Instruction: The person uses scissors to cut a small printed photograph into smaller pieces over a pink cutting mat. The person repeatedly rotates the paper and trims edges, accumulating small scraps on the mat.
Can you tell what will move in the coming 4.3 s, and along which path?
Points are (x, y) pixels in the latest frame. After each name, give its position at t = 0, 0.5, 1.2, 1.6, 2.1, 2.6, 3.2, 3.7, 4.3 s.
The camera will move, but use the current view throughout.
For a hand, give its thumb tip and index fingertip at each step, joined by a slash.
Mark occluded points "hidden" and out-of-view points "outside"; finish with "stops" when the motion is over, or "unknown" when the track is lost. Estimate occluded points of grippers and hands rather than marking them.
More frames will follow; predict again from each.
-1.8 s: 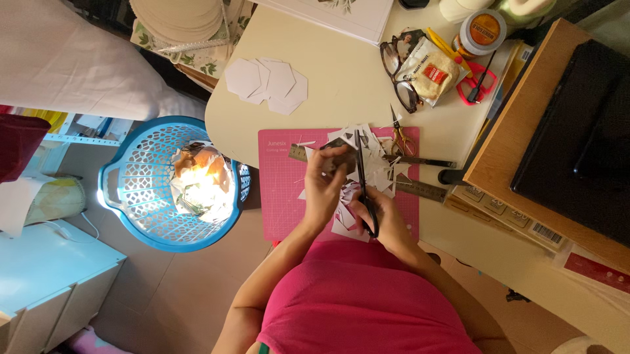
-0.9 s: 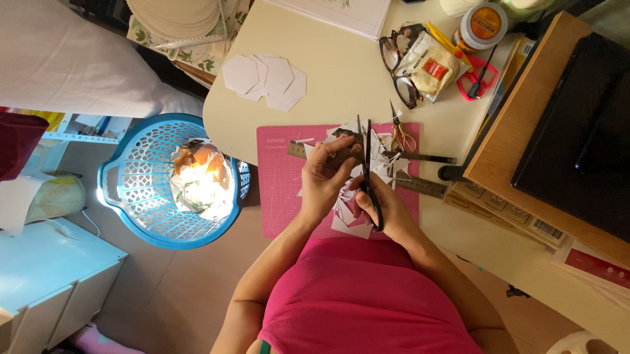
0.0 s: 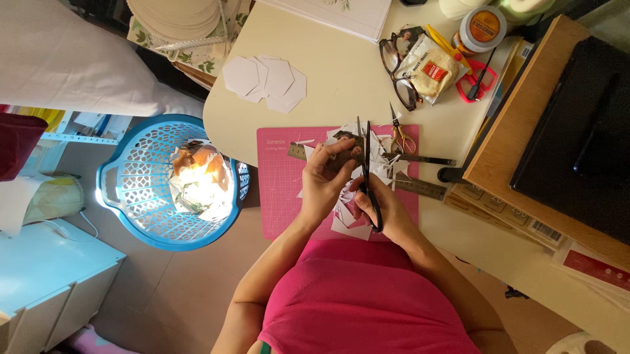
large black scissors: (367, 177) (367, 177) (366, 177) (366, 177) (363, 179) (372, 179) (391, 169) (387, 169) (384, 171)
dark hexagonal photo with white back: (345, 150) (344, 151) (344, 152) (345, 153) (342, 157) (273, 80) (276, 75) stops
left hand: (353, 164)/(351, 142) (352, 164)/(351, 143) (353, 164)/(352, 144) (353, 164)/(352, 143) (351, 166)/(350, 147) (283, 115)/(297, 90) (362, 163)/(358, 131) (364, 155)/(360, 125) (366, 145)/(365, 123)
right hand: (357, 193)/(351, 191) (354, 193)/(353, 191) (354, 192)/(354, 194) (354, 192)/(354, 193) (352, 197)/(354, 200) (365, 191)/(355, 191) (383, 179)/(371, 181) (378, 178)/(369, 180) (373, 180)/(366, 182)

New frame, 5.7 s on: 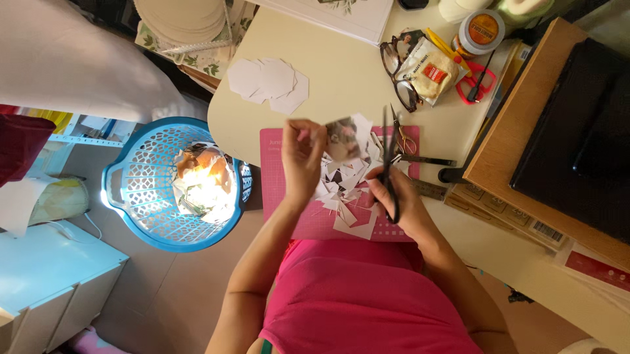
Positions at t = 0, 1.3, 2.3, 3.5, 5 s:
large black scissors: (386, 169) (368, 178) stops
light portrait photo with white border: (344, 139) (338, 146) (340, 148) stops
left hand: (323, 133)/(318, 129) (353, 163)/(352, 147) (358, 166)/(356, 149) stops
right hand: (374, 182)/(370, 178) (356, 196)/(355, 194) (355, 194)/(354, 192) (354, 192)/(355, 194) (352, 194)/(356, 198)

